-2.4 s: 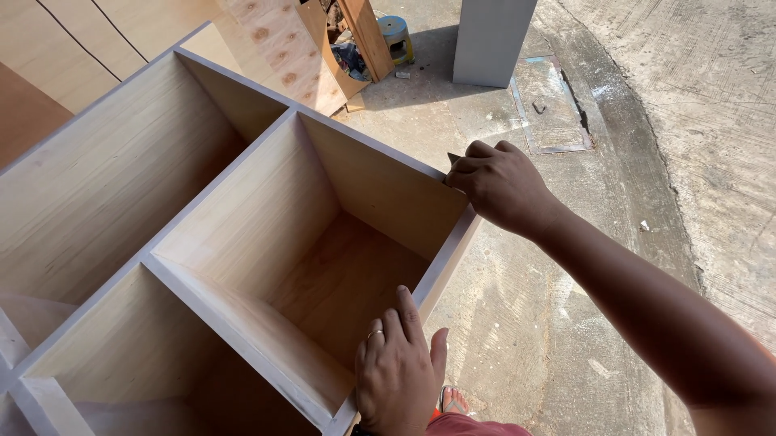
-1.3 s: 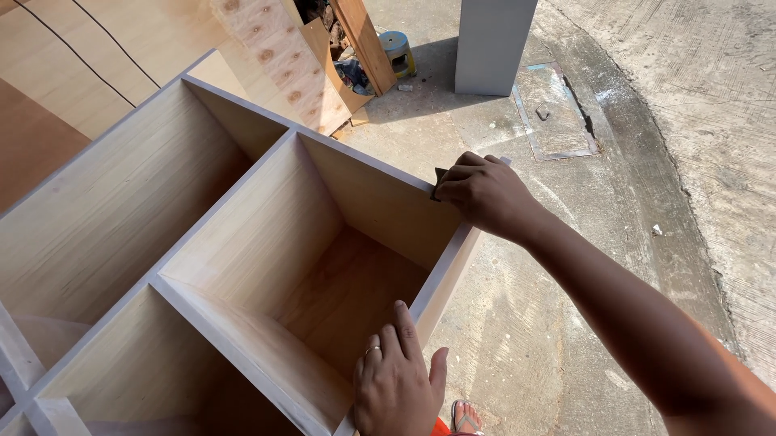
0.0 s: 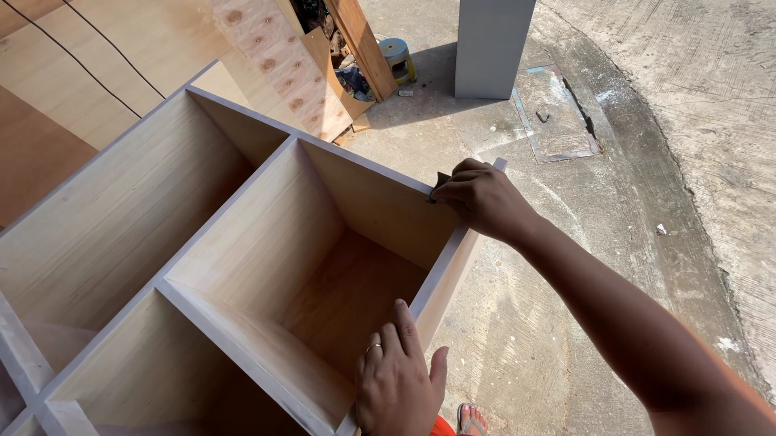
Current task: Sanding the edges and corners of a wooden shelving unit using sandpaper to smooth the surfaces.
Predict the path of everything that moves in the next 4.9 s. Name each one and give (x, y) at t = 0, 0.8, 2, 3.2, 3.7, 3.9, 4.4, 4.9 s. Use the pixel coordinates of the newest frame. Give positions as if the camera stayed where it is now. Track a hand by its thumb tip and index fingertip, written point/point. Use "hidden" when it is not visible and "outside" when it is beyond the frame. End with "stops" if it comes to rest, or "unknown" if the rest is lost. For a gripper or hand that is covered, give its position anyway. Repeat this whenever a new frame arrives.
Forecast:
dark gray sandpaper piece: (439, 185) (426, 184) (421, 184) (439, 192) (446, 197) (449, 194) (451, 184) (477, 205)
right hand: (437, 198)/(432, 198) (424, 195)/(420, 195) (423, 195)/(417, 195) (443, 205)/(438, 202) (447, 210)/(443, 205) (450, 209)/(445, 206) (451, 198)/(451, 201) (472, 214)/(468, 212)

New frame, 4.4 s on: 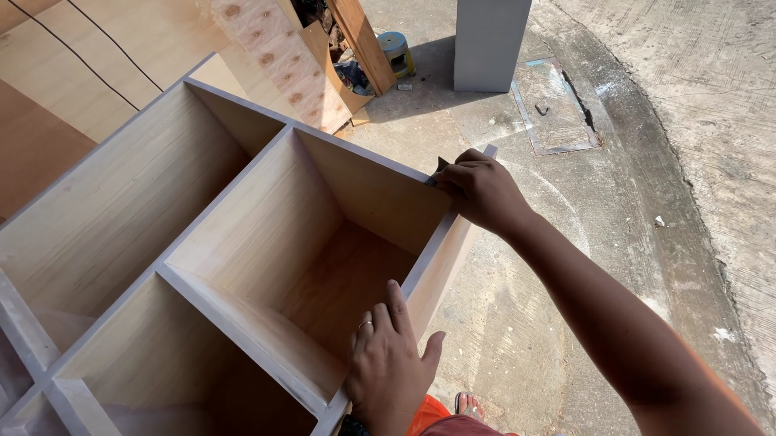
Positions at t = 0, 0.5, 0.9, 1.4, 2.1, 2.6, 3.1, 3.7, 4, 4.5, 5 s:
dark gray sandpaper piece: (440, 170) (465, 189) (487, 143) (506, 204) (445, 175) (470, 176) (454, 145) (412, 88) (379, 92) (454, 157) (495, 185)
right hand: (440, 183)/(441, 187) (460, 199)/(457, 196) (492, 158)/(489, 148) (520, 200)/(518, 195) (464, 192)/(446, 190) (496, 182)/(480, 171) (474, 125)/(471, 122) (416, 96)/(415, 96) (396, 92)/(396, 94) (474, 106)/(474, 107) (516, 144)/(516, 143)

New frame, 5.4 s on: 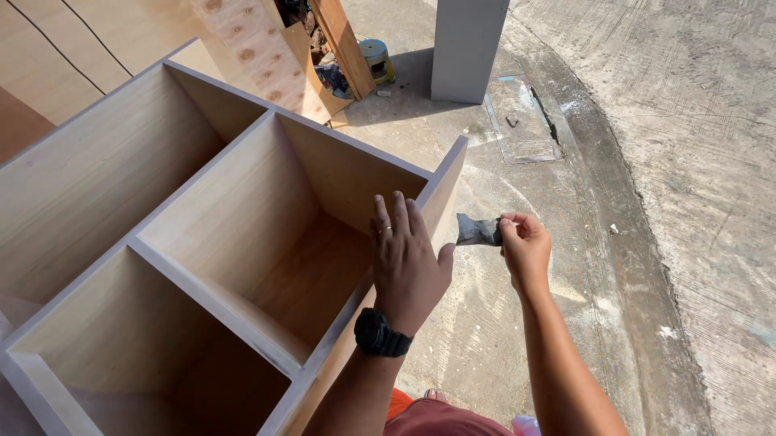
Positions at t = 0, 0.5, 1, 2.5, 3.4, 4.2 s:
dark gray sandpaper piece: (479, 231) (472, 252) (462, 255) (354, 420) outside outside
left hand: (452, 250)/(409, 207) (468, 199)/(435, 170) (467, 170)/(456, 125) outside outside outside
right hand: (504, 221)/(502, 217) (492, 241)/(490, 237) (487, 245)/(484, 242) (378, 398)/(370, 400) outside outside

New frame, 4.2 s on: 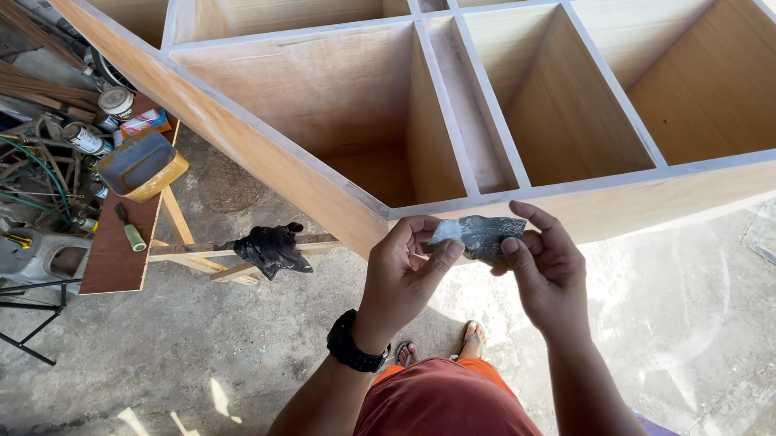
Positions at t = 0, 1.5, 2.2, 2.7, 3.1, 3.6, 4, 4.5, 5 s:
dark gray sandpaper piece: (475, 237) (484, 258) (503, 247) (504, 248) (497, 261) (495, 267) (501, 262) (520, 264) (516, 264)
left hand: (456, 244)/(440, 226) (460, 254)/(461, 219) (483, 247)/(479, 235) (489, 265)/(488, 249) (482, 259)/(482, 256) (488, 255)/(479, 255) (489, 254)/(475, 252) (507, 236)/(496, 238) (516, 252)/(522, 250)
right hand: (512, 241)/(518, 208) (482, 263)/(477, 249) (496, 249)/(489, 236) (501, 258)/(508, 216) (502, 251)/(513, 235) (500, 257)/(506, 260) (516, 251)/(520, 256) (546, 251)/(532, 246) (538, 241)/(529, 235)

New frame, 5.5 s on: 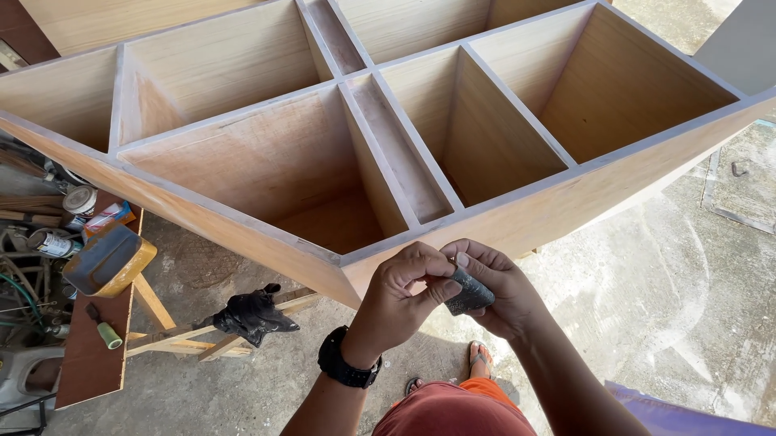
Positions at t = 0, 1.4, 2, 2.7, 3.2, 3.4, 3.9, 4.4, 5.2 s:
dark gray sandpaper piece: (467, 289) (454, 261) (461, 263) (482, 251) (492, 245) (497, 242) (502, 227) (542, 97) (391, 69)
left hand: (458, 284)/(456, 279) (446, 249)/(441, 244) (454, 250)/(449, 249) (464, 251)/(462, 250) (478, 257)/(473, 250) (477, 254)/(471, 253) (469, 252)/(462, 243) (441, 203)/(436, 207) (364, 187)/(359, 191)
right hand: (456, 255)/(443, 254) (455, 255)/(454, 245) (460, 259)/(460, 252) (480, 241)/(475, 234) (484, 237)/(486, 238) (483, 242)/(489, 228) (490, 220)/(496, 214) (529, 107)/(531, 104) (383, 77)/(391, 74)

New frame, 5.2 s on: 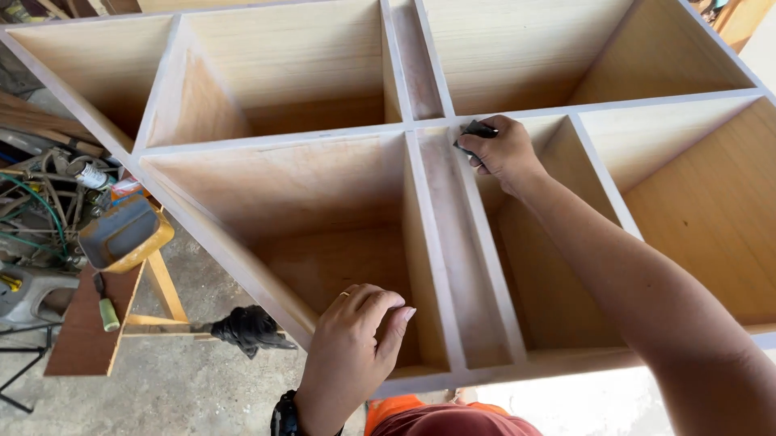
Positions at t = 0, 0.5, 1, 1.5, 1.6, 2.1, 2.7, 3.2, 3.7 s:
left hand: (407, 310)/(398, 310) (374, 310)/(353, 308) (379, 317)/(352, 313) (382, 324)/(356, 316) (384, 323)/(358, 316) stops
right hand: (461, 141)/(472, 138) (459, 129)/(479, 140) (454, 136)/(472, 145) (461, 145)/(482, 159) (459, 139)/(477, 152) (458, 127)/(472, 142) (459, 146)/(480, 161) (457, 137)/(475, 151) (454, 125)/(471, 136)

